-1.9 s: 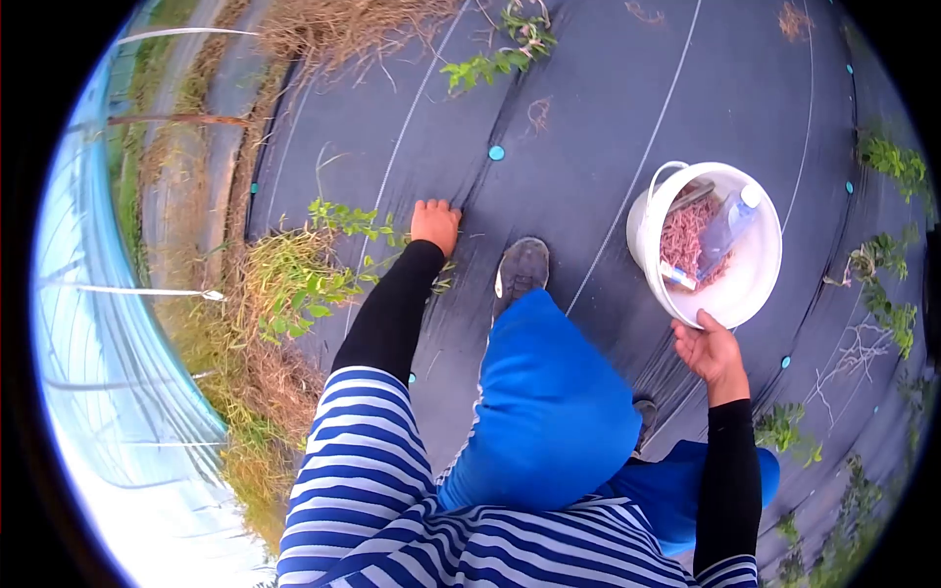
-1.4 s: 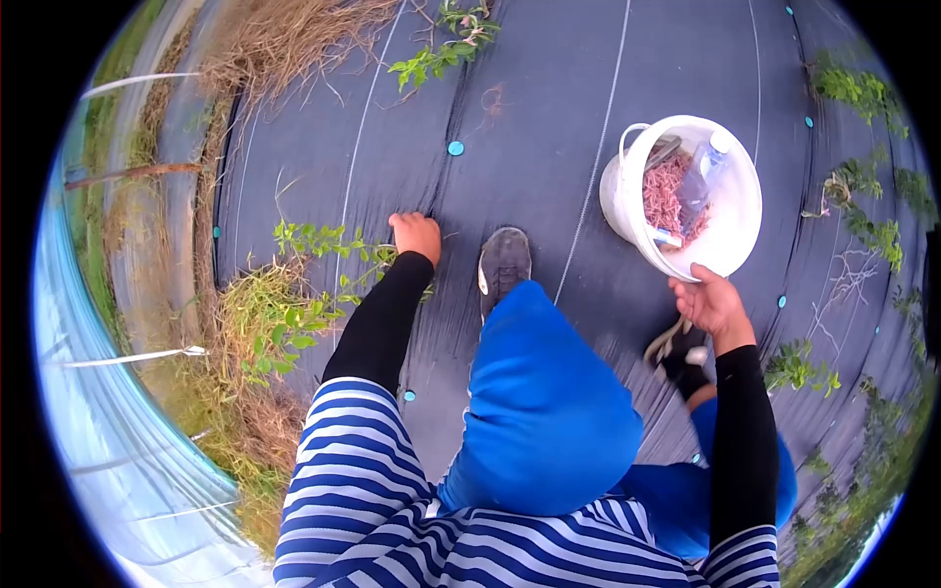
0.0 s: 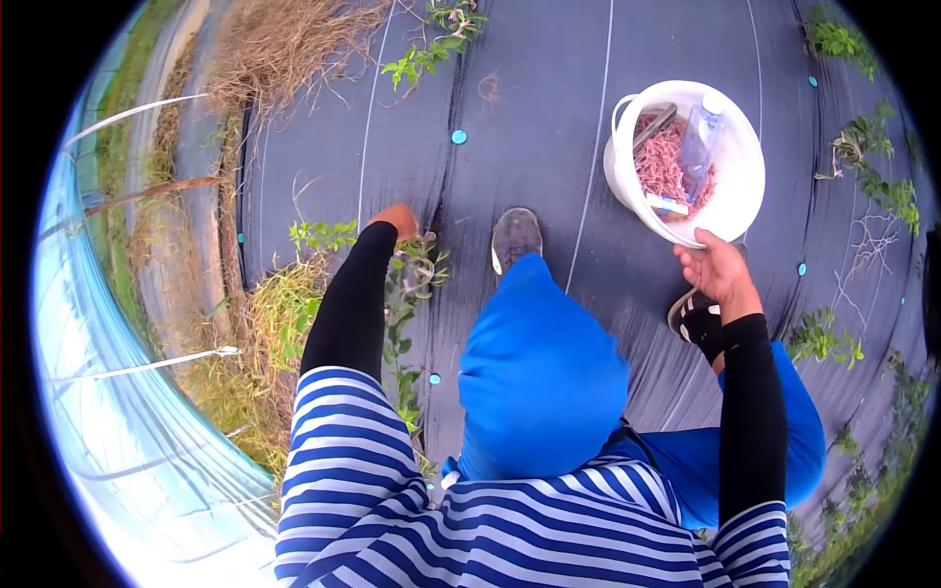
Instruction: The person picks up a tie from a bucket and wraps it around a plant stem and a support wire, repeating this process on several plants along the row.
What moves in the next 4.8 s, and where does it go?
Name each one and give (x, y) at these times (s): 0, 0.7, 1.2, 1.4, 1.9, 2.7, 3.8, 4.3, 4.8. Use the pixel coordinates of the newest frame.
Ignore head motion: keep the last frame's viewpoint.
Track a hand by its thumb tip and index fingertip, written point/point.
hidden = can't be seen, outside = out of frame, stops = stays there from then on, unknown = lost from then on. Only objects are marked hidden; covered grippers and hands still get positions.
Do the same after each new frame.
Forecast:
left hand: (411, 223)/(404, 225) (391, 254)/(407, 265) (409, 286)/(400, 278) (405, 280)/(398, 273) (349, 319)/(355, 323) (376, 308)/(375, 301) (356, 322)/(366, 322) (406, 272)/(412, 269) (430, 262)/(428, 282)
right hand: (699, 232)/(683, 236) (698, 229)/(683, 236) (664, 304)/(658, 304) (645, 330)/(646, 326) (634, 338)/(637, 335) stops

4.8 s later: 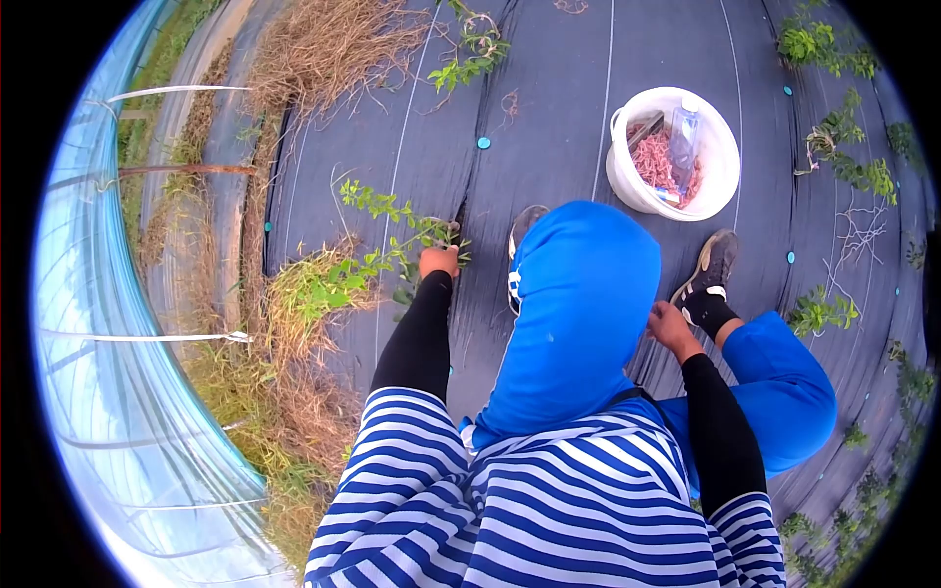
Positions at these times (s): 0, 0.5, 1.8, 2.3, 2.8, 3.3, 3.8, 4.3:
left hand: (454, 246)/(451, 265) (429, 241)/(442, 257) (443, 245)/(437, 247) (468, 255)/(468, 239) (563, 149)/(568, 159) (642, 110)/(628, 117) (691, 123)/(669, 119) (772, 333)/(763, 319)
right hand: (646, 315)/(649, 314) (644, 316)/(646, 315) (804, 312)/(810, 323) (750, 339)/(748, 331) (786, 298)/(757, 308) (783, 304)/(750, 302) (769, 361)/(760, 366) (797, 352)/(789, 352)

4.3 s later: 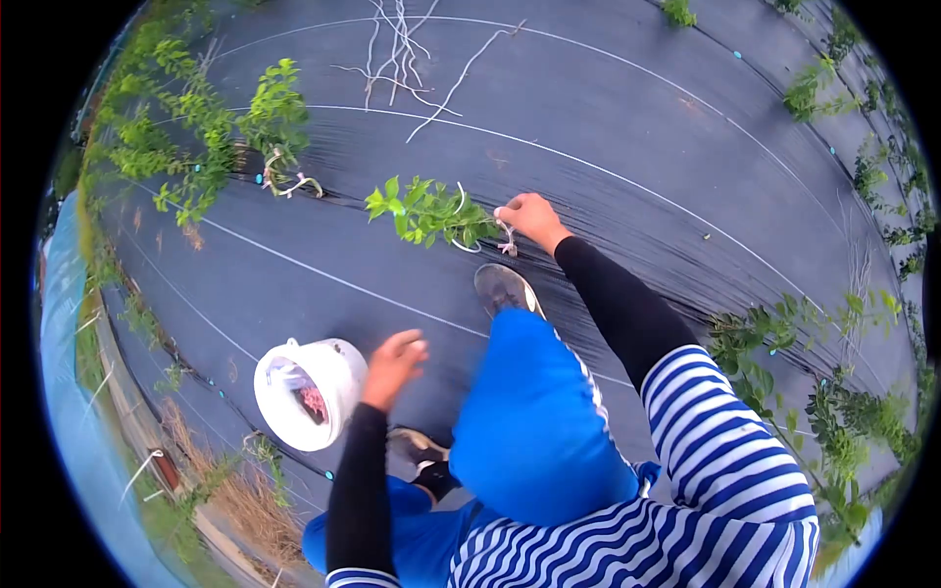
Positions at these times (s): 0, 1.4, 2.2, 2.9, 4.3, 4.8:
bent white support wire: (473, 223) (473, 223) (473, 223) (454, 206) (474, 192) (520, 192)
small pink plant ties: hidden (494, 284) (463, 266) hidden hidden hidden
left hand: (420, 345)/(419, 337) (482, 279)/(493, 272) (455, 244)/(463, 244) (447, 238)/(454, 243) (489, 246)/(495, 243) (483, 256)/(490, 252)
right hand: (501, 213)/(510, 217) (512, 237)/(507, 237) (487, 216)/(479, 209) (488, 235)/(478, 233) (492, 188)/(493, 185) (561, 188)/(559, 180)

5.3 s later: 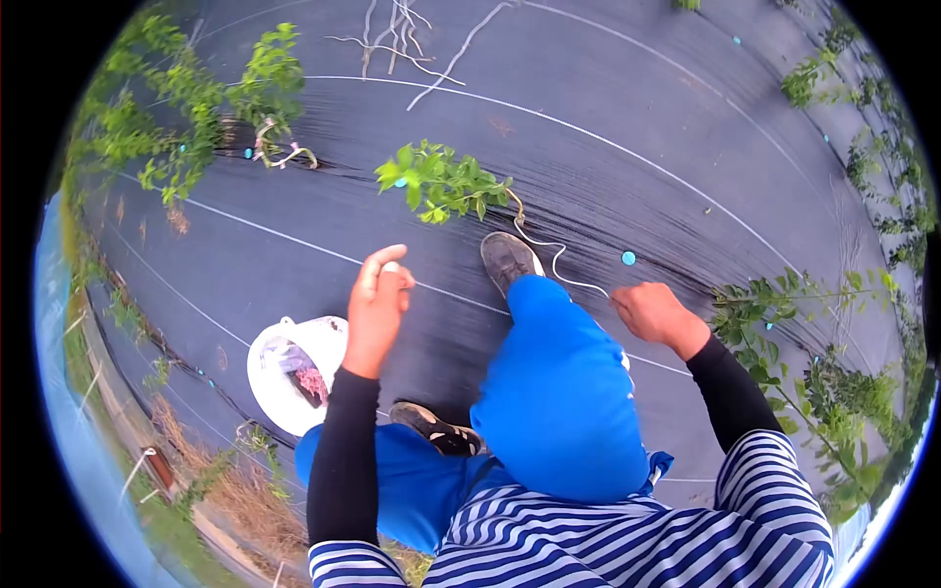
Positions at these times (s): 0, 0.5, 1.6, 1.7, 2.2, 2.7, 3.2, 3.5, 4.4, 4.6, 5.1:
bent white support wire: (559, 259) hidden (511, 137) (494, 133) (430, 134) (504, 133) (588, 231) (608, 305) (400, 300) (416, 291) (477, 259)
small pink plant ties: hidden hidden hidden hidden hidden hidden hidden hidden (273, 519) (273, 507) (277, 465)
left hand: (394, 266)/(403, 250) (268, 367)/(277, 342) (353, 339)/(369, 334) (403, 293)/(420, 291) (521, 201)/(530, 208) (521, 207)/(527, 210) (425, 268)/(433, 265) (287, 387)/(297, 371) (254, 519)/(254, 503) (255, 506)/(255, 489) (251, 459)/(256, 439)
right hand: (622, 309)/(625, 307) (437, 277)/(437, 270) (513, 73)/(516, 75) (488, 74)/(491, 74) (414, 107)/(413, 103) (517, 81)/(524, 83) (662, 265)/(661, 278) (691, 333)/(701, 339) (536, 306)/(539, 310) (538, 313)/(546, 314) (567, 353)/(575, 352)

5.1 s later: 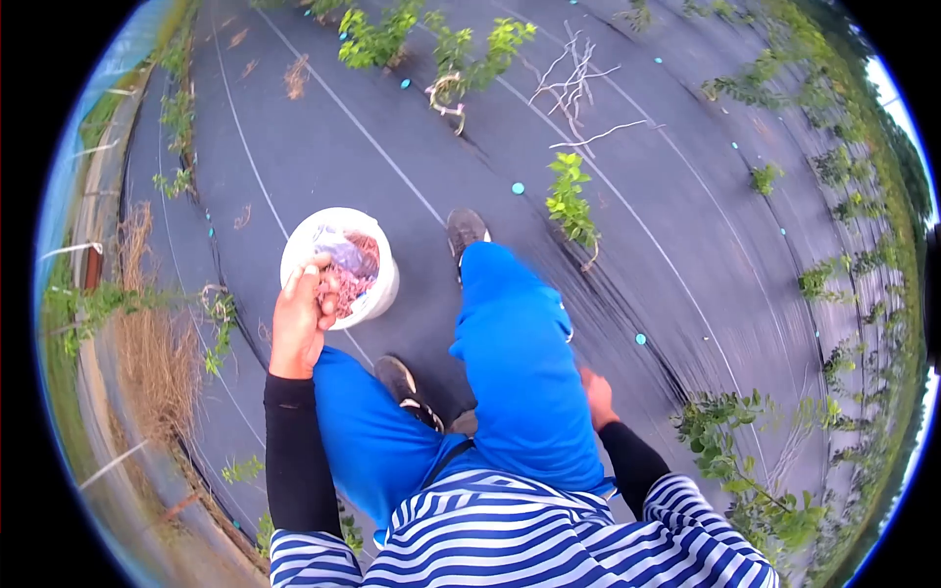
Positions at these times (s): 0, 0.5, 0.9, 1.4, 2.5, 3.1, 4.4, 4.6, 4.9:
bent white support wire: (579, 257) (675, 253) hidden hidden hidden hidden hidden hidden hidden
small pink plant ties: (328, 294) (323, 291) (288, 281) hidden hidden hidden hidden hidden hidden
left hand: (313, 267)/(327, 258) (299, 260)/(321, 266) (264, 260)/(285, 263) (294, 268)/(296, 259) (308, 495)/(310, 491) (305, 462)/(307, 457) (335, 481)/(342, 483) stops
right hand: (576, 377)/(580, 381) (683, 380)/(677, 381) (503, 168)/(507, 121) (369, 261)/(342, 240) (375, 309)/(358, 293) (369, 266)/(371, 257) (357, 283)/(355, 272) stops

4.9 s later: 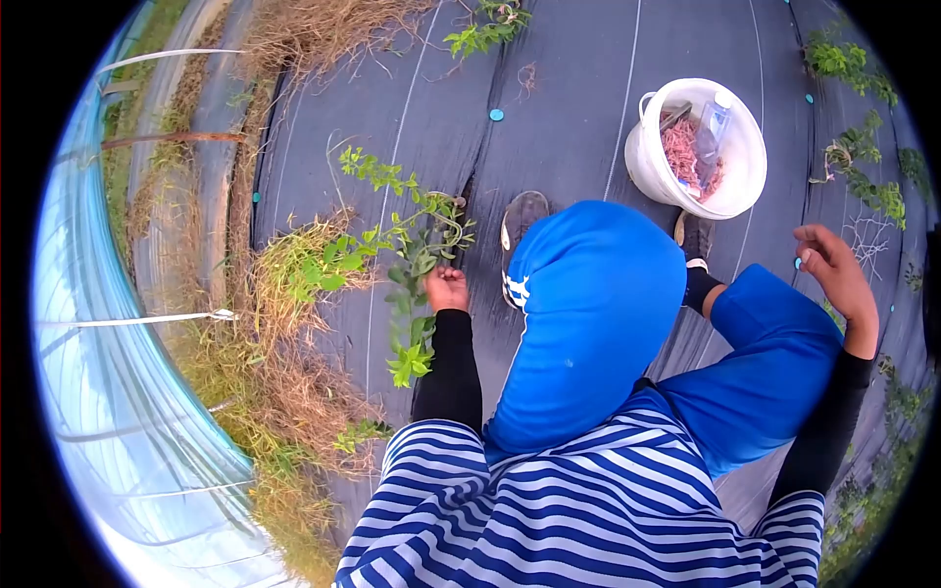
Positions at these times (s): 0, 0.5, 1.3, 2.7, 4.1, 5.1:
bent white support wire: (445, 229) (442, 244) (411, 151) (498, 304) (509, 271) (752, 65)
left hand: (431, 262)/(436, 271) (419, 292)/(422, 303) (378, 100)/(366, 103) (533, 341)/(522, 342) (583, 289)/(580, 268) (657, 395)/(671, 357)
right hand: (806, 257)/(799, 239) (802, 251)/(795, 231) (801, 246)/(795, 223) (804, 280)/(801, 257) (571, 260)/(589, 257) (841, 134)/(840, 131)

